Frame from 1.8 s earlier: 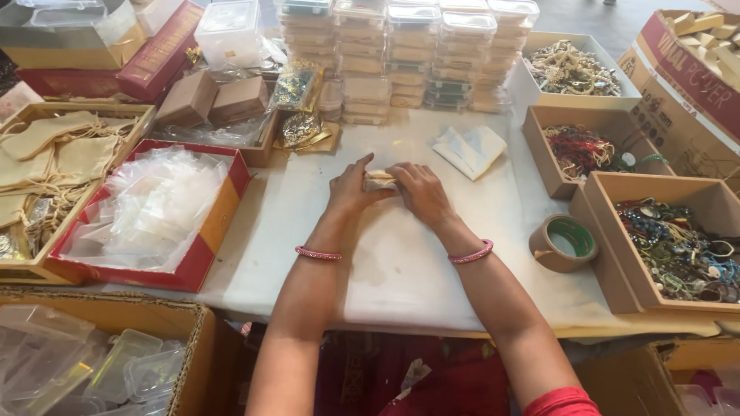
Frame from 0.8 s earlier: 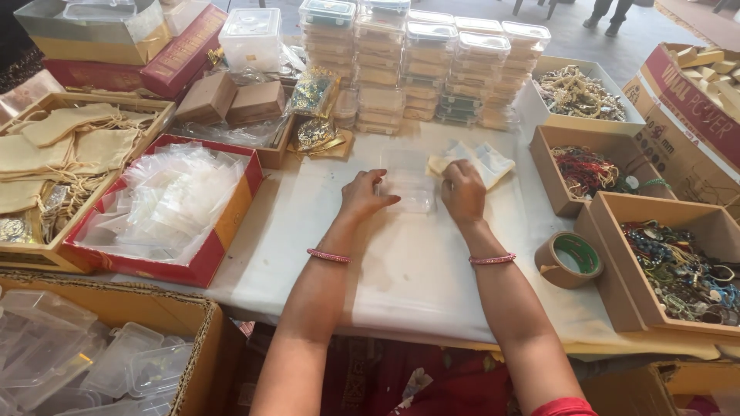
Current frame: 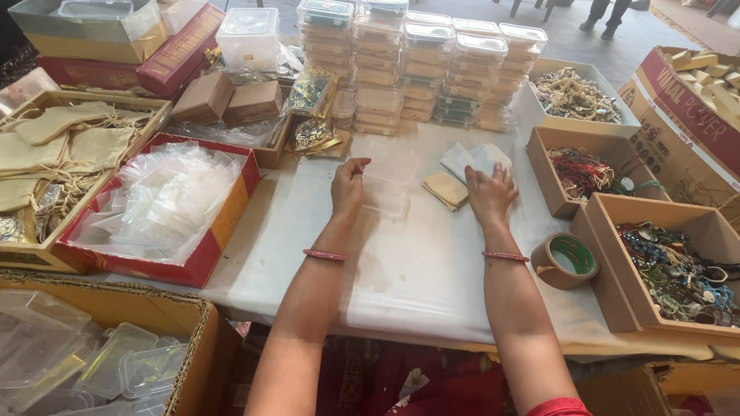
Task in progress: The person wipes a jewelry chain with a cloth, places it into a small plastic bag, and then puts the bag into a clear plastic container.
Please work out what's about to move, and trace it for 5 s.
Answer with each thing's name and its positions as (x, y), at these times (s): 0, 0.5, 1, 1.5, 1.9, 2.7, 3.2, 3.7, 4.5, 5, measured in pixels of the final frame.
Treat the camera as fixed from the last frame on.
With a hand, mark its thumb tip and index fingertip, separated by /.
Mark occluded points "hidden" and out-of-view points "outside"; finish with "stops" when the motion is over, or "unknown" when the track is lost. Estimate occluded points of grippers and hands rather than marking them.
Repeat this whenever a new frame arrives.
clear plastic hinged container: (387, 187) (391, 186) (381, 199) (384, 193) (381, 195) (381, 168) (386, 193) (396, 195) (396, 198) (395, 202)
white wiping cloth: (478, 163) (440, 137) (397, 153) (402, 155) (405, 160) (398, 186) (394, 173) (415, 161) (407, 171) (401, 163)
left hand: (357, 175)/(367, 162) (376, 172)/(371, 164) (371, 160)/(377, 164) (374, 164)/(392, 162) (365, 159)/(395, 161) (361, 158)/(384, 154) (372, 163)/(404, 169) (381, 163)/(407, 157) (372, 161)/(400, 159) (379, 167)/(395, 161)
right hand: (471, 169)/(476, 167) (418, 171)/(438, 145) (394, 200)/(385, 161) (401, 195)/(394, 158) (392, 201)/(375, 177) (381, 208)/(374, 195) (388, 195)/(383, 175) (414, 175)/(414, 157) (416, 190)/(404, 173) (403, 187)/(397, 162)

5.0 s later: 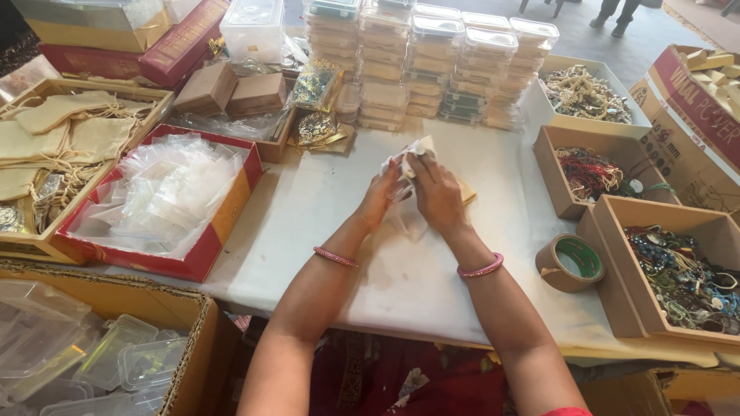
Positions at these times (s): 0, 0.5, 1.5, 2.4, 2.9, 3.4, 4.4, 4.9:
clear plastic hinged container: (404, 196) (392, 165) (399, 181) (396, 179) (398, 169) (396, 164) (393, 180) (402, 166)
white wiping cloth: (414, 157) (388, 187) (419, 161) (393, 182) (396, 174) (396, 175) (397, 172) (400, 165)
left hand: (389, 160)/(404, 154) (374, 154)/(394, 145) (377, 152)/(407, 143) (367, 149)/(401, 147) (372, 151)/(407, 152) stops
right hand: (413, 181)/(407, 156) (390, 205)/(384, 186) (414, 178)/(412, 157) (407, 198)/(388, 190) (397, 198)/(382, 183) (399, 197)/(386, 177) (409, 194)/(398, 183) (407, 190)/(392, 168)

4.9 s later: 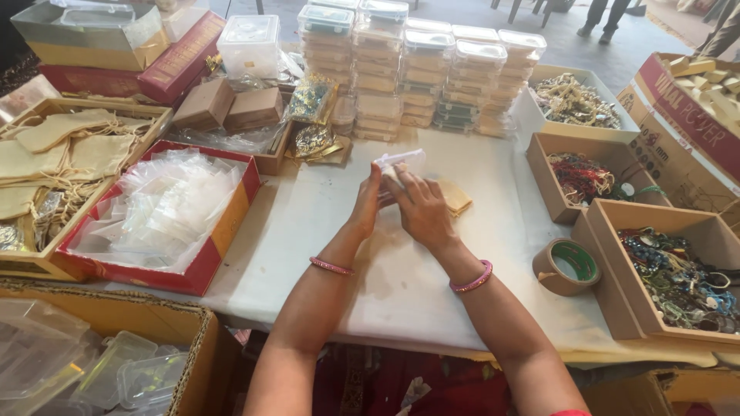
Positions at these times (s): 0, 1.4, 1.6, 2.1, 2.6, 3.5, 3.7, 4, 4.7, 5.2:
clear plastic hinged container: (395, 176) (367, 175) (390, 167) (415, 168) (402, 155) (405, 180) (397, 173) (391, 163) (393, 162) (401, 168)
white wiping cloth: (393, 174) (387, 197) (383, 192) (400, 191) (391, 178) (406, 231) (413, 217) (394, 223) (394, 204) (397, 231)
left hand: (371, 164)/(400, 165) (334, 159)/(367, 156) (361, 160)/(372, 152) (382, 172)/(400, 160) (368, 164)/(401, 162) (393, 188)/(390, 176) (380, 172)/(388, 170) (374, 168)/(392, 161) (373, 164)/(388, 165) (389, 176)/(397, 166)
right hand: (401, 199)/(386, 178) (378, 234)/(372, 207) (378, 215)/(383, 202) (403, 192)/(395, 170) (400, 204)/(384, 189) (395, 209)/(386, 200) (412, 189)/(402, 180) (390, 200)/(388, 183) (389, 208)/(378, 186) (389, 208)/(391, 192)

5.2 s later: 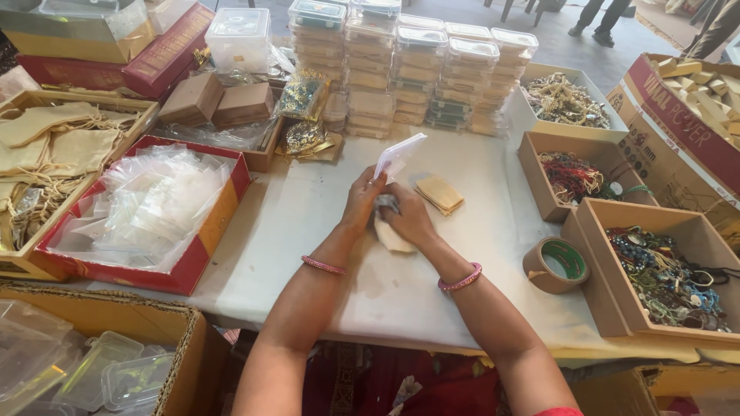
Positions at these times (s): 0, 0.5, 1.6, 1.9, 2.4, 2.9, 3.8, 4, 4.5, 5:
white wiping cloth: (391, 229) (384, 227) (391, 213) (390, 227) (389, 226) (391, 223) (387, 223) (385, 219) (384, 218) (403, 218)
left hand: (383, 174)/(390, 163) (374, 168)/(385, 161) (374, 167)/(385, 166) (379, 170)/(387, 167) (382, 171)/(392, 162) (378, 170)/(387, 164) (369, 165)/(383, 164) (372, 164)/(385, 168) (367, 165)/(383, 164) (398, 184)/(398, 173)
right hand: (383, 206)/(384, 189) (380, 204)/(376, 183) (390, 202)/(388, 177) (380, 209)/(378, 194) (395, 190)/(400, 178) (381, 199)/(393, 170) (382, 210)/(378, 182) (392, 216)/(371, 202) (383, 210)/(371, 188) (393, 198)/(394, 175)

